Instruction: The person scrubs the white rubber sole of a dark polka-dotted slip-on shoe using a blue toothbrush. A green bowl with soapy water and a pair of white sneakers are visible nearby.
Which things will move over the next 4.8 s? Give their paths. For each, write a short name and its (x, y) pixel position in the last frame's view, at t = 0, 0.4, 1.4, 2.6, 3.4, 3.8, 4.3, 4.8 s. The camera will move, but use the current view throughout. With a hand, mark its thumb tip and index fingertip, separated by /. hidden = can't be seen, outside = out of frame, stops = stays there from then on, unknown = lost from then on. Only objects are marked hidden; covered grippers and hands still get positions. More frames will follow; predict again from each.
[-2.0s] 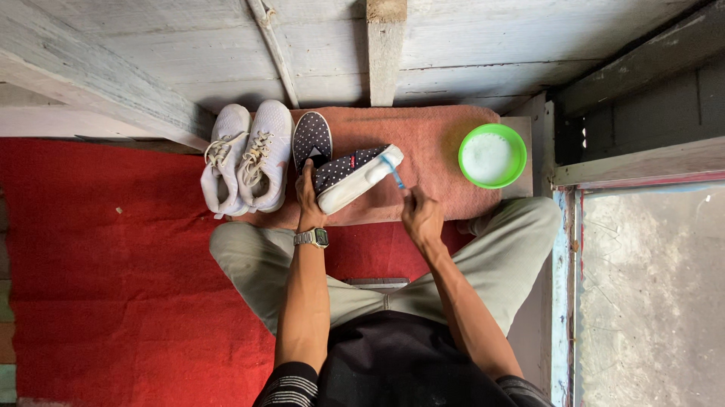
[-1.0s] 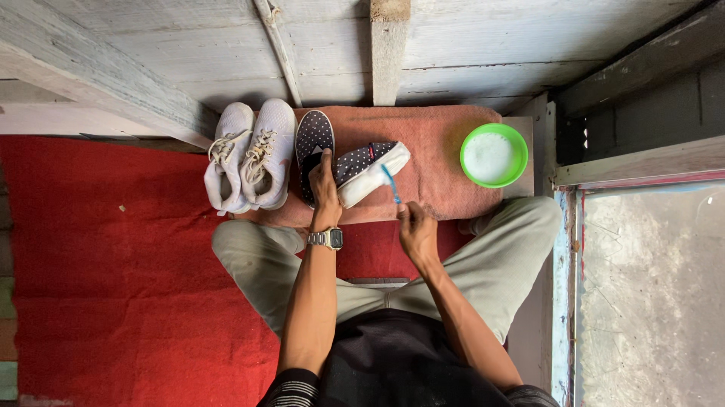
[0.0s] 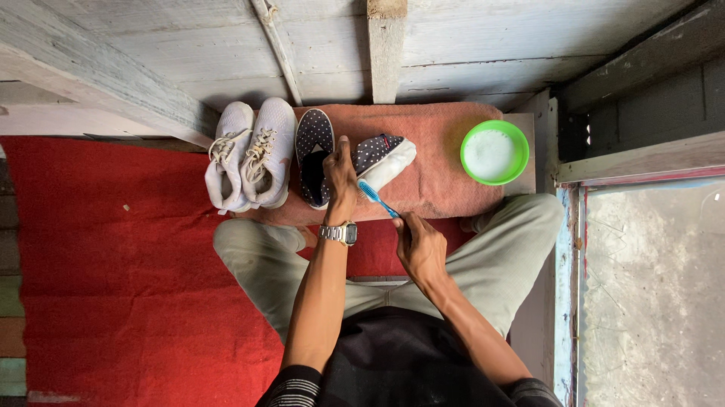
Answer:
dark polka-dotted slip-on shoe: (382, 162) (383, 161) (378, 165) (374, 168) (362, 174) stops
blue toothbrush: (379, 200) (391, 191) (413, 178) (393, 186) (399, 177) (386, 188) (408, 173) (392, 183)
left hand: (345, 140)/(354, 164) (347, 138)/(354, 164) (339, 146)/(347, 167) (333, 153)/(338, 175) (329, 190)/(317, 160) (334, 196)/(319, 160) (332, 194)/(317, 161) (342, 202)/(322, 164)
right hand: (398, 220)/(400, 222) (407, 211)/(407, 215) (418, 200)/(413, 212) (409, 197)/(409, 210) stops

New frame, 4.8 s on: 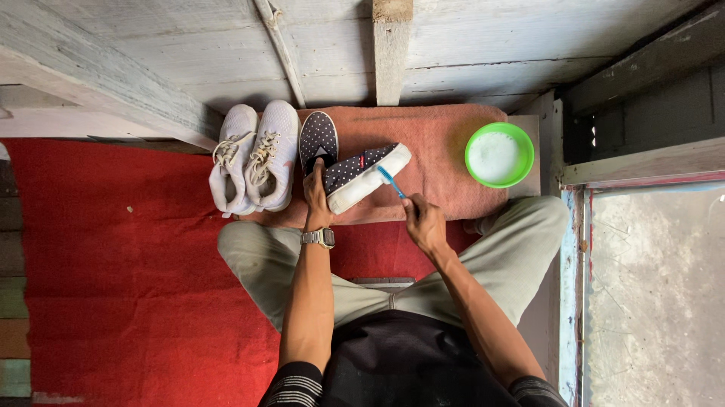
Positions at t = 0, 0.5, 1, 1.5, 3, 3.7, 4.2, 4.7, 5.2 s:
blue toothbrush: (394, 185) (405, 178) (410, 173) (413, 173) (418, 162) (413, 167) (418, 164) (414, 166) (415, 160)
right hand: (408, 198)/(410, 208) (416, 192)/(416, 204) (417, 188)/(417, 200) (426, 182)/(426, 195) (427, 176)/(424, 190) (424, 179)/(421, 192) (424, 180)/(423, 193) (426, 179)/(424, 192) (426, 174)/(425, 187)

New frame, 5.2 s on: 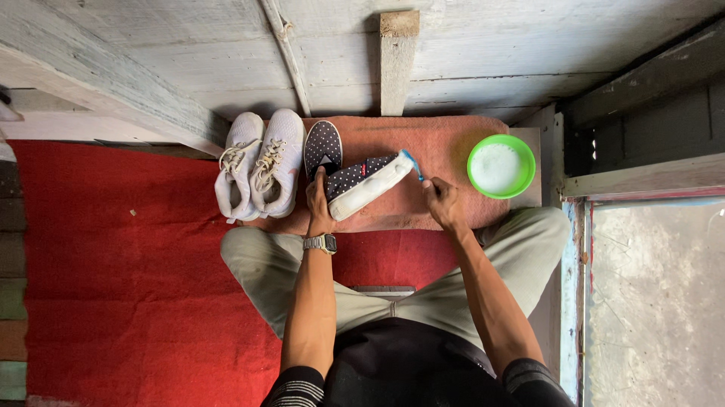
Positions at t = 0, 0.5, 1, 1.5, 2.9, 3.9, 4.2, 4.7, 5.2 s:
blue toothbrush: (417, 167) (419, 170) (413, 178) (411, 181) (408, 179) (404, 184) (388, 196) (385, 198) (388, 192)
right hand: (427, 182)/(427, 194) (427, 183)/(426, 197) (423, 195)/(424, 206) (424, 194)/(426, 207) (418, 197)/(421, 208) (409, 205)/(409, 213) (397, 213)/(401, 220) stops

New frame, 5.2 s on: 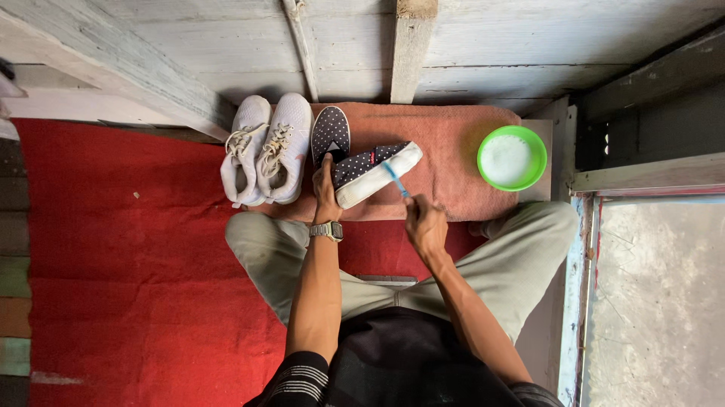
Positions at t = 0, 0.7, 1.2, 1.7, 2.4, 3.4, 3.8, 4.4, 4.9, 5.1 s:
blue toothbrush: (398, 182) (408, 177) (399, 183) (412, 178) (419, 174) (407, 181) (413, 174) (403, 182) (386, 193) (400, 183)
left hand: (348, 192)/(328, 156) (342, 186)/(332, 161) (345, 178)/(336, 160) (344, 185)/(333, 158) (348, 194)/(328, 156) (336, 172)/(333, 158) (347, 192)/(326, 155) stops
right hand: (405, 202)/(407, 210) (410, 200)/(411, 209) (414, 198)/(414, 209) (414, 198)/(415, 209) (421, 195)/(420, 206) (409, 201)/(408, 210) (416, 196)/(414, 206) (408, 205)/(407, 212) (401, 206)/(403, 215) (410, 203)/(411, 212)

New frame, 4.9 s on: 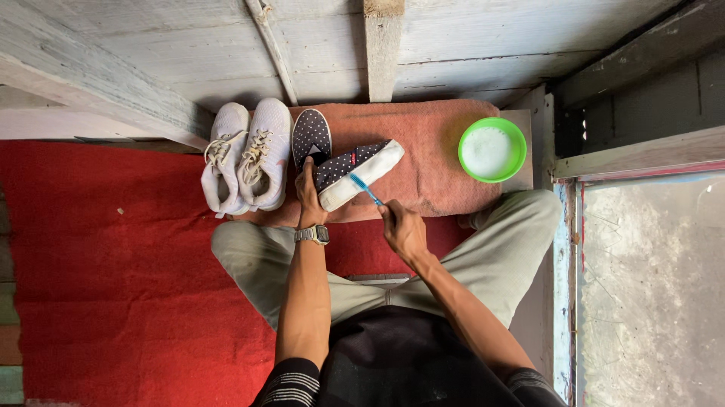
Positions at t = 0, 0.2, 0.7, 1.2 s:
blue toothbrush: (369, 192) (383, 182) (401, 168) (375, 188)
left hand: (330, 195)/(309, 159) (331, 194)/(310, 160) (341, 205)/(309, 159) (336, 197)/(309, 159)
right hand: (386, 204)/(389, 213) (394, 200)/(396, 209) (407, 189)/(408, 200) (395, 198)/(398, 207)

